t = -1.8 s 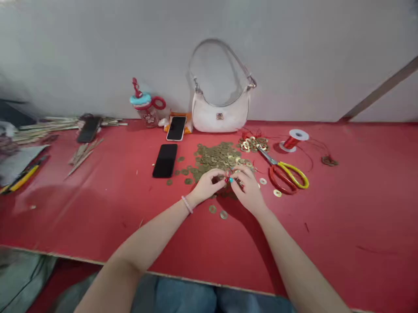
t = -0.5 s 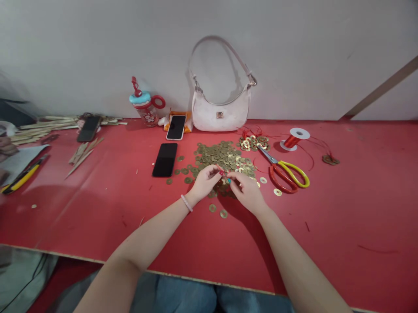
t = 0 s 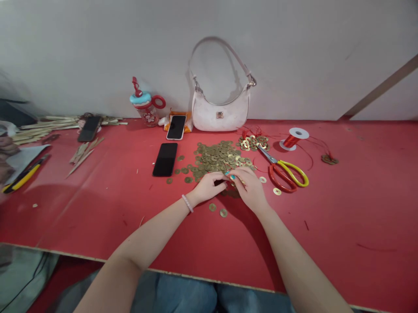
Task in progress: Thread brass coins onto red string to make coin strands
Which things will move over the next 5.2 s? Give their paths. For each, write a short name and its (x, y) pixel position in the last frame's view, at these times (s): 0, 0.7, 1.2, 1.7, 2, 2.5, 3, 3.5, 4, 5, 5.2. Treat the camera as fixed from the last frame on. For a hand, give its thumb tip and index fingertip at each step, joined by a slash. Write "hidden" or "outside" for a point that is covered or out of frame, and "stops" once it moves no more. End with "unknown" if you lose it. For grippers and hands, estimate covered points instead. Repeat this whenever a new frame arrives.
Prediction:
left hand: (227, 183)/(232, 185) (226, 179)/(229, 173) (227, 179)/(228, 176) (225, 178)/(230, 176) (226, 179)/(229, 174) (227, 178)/(230, 174) (228, 178)/(231, 176) (226, 179)/(230, 176) (229, 181)/(234, 181) (220, 169)/(222, 166) (220, 170)/(223, 166)

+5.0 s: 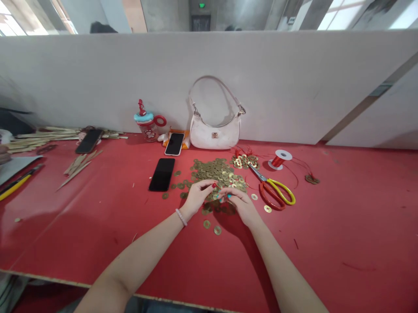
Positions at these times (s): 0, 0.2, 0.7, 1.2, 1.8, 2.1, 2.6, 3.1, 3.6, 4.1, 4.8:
brass coin strand on red string: (217, 196) (218, 195) (217, 196) (219, 195) (221, 195) (226, 195) (230, 199) (224, 195) (218, 194) stops
left hand: (215, 186)/(217, 183) (214, 186)/(217, 182) (215, 188)/(219, 184) (216, 192)/(223, 190) (219, 194)/(223, 192) (221, 196)/(226, 196) (223, 202)/(228, 201) (220, 193)/(224, 192) (217, 188)/(219, 184) (216, 187)/(219, 184) (219, 192)/(222, 190)
right hand: (227, 196)/(220, 192) (226, 195)/(220, 195) (217, 204)/(215, 216) (219, 197)/(217, 209) (222, 195)/(220, 187) (228, 190)/(229, 188) (237, 184)/(238, 185) (227, 190)/(227, 184) (225, 197)/(219, 186) (226, 200)/(216, 188) (227, 194)/(218, 185)

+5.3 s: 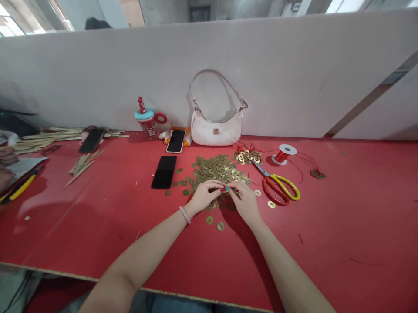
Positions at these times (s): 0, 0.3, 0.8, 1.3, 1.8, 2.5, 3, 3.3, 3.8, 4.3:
left hand: (223, 190)/(226, 189) (224, 194)/(228, 193) (226, 196)/(231, 197) (222, 191)/(226, 190) (223, 191)/(225, 190) (222, 193)/(224, 193) (224, 195)/(227, 196) (223, 193)/(226, 192) (214, 182)/(216, 178) (218, 190)/(222, 187)

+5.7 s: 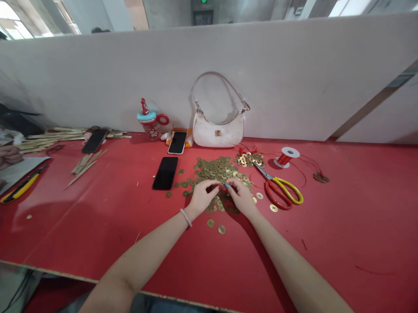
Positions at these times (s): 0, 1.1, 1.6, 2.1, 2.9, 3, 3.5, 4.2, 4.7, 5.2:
brass coin strand on red string: (223, 190) (225, 189) (226, 192) (222, 193) (220, 192) (220, 193) (218, 193) (221, 192) (221, 191) (232, 195)
left hand: (218, 188)/(221, 184) (219, 188)/(223, 186) (224, 192)/(227, 192) (220, 187)/(224, 186) (215, 183)/(217, 181) (215, 183)/(217, 181) (217, 185)/(220, 183) (220, 188)/(223, 187) (221, 190)/(224, 189) (228, 201)/(233, 201)
right hand: (227, 186)/(225, 186) (229, 185)/(226, 185) (230, 188)/(226, 189) (224, 193)/(221, 196) (224, 191)/(220, 189) (224, 191)/(220, 188) (219, 197)/(222, 205) (223, 190)/(222, 191) (223, 191)/(221, 187) (235, 181)/(236, 180)

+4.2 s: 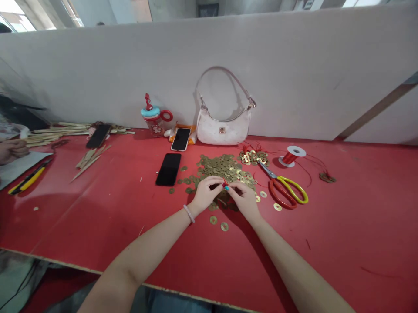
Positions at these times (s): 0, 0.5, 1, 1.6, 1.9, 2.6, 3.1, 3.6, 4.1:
brass coin strand on red string: (225, 190) (225, 188) (236, 192) (229, 188) (223, 187) (222, 187) (221, 187) (227, 189) (227, 189)
left hand: (224, 185)/(227, 184) (224, 188)/(228, 186) (231, 198)/(236, 199) (226, 186)/(230, 184) (222, 180)/(226, 178) (219, 179)/(222, 176) (218, 178)/(221, 176) (224, 185)/(228, 185) (224, 185)/(228, 186)
right hand: (227, 187)/(226, 189) (227, 188)/(225, 184) (239, 179)/(240, 178) (233, 183)/(233, 177) (228, 188)/(227, 179) (230, 192)/(222, 181) (231, 193)/(222, 183) (231, 187)/(225, 183) (230, 185)/(226, 183)

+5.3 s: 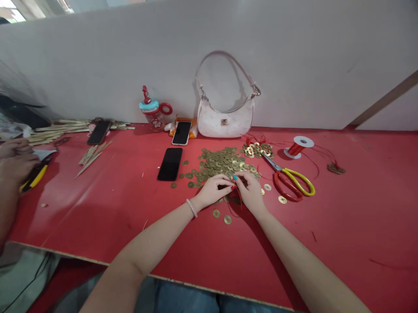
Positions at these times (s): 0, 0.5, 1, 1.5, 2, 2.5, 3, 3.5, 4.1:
brass coin strand on red string: (234, 187) (236, 188) (233, 185) (230, 184) (230, 184) (230, 188) (231, 188) (230, 185) (222, 182)
left hand: (233, 188)/(237, 188) (234, 191)/(241, 191) (229, 181)/(231, 181) (228, 181)/(230, 180) (227, 182)/(228, 181) (230, 185)/(233, 186) (232, 185)/(233, 187) (226, 178)/(229, 177) (219, 172)/(220, 169)
right hand: (236, 177)/(233, 177) (237, 178)/(234, 177) (238, 177)/(238, 172) (234, 183)/(232, 184) (234, 183)/(232, 185) (234, 180)/(232, 179) (235, 178)/(234, 179) (236, 178)/(235, 177) (231, 185)/(224, 182)

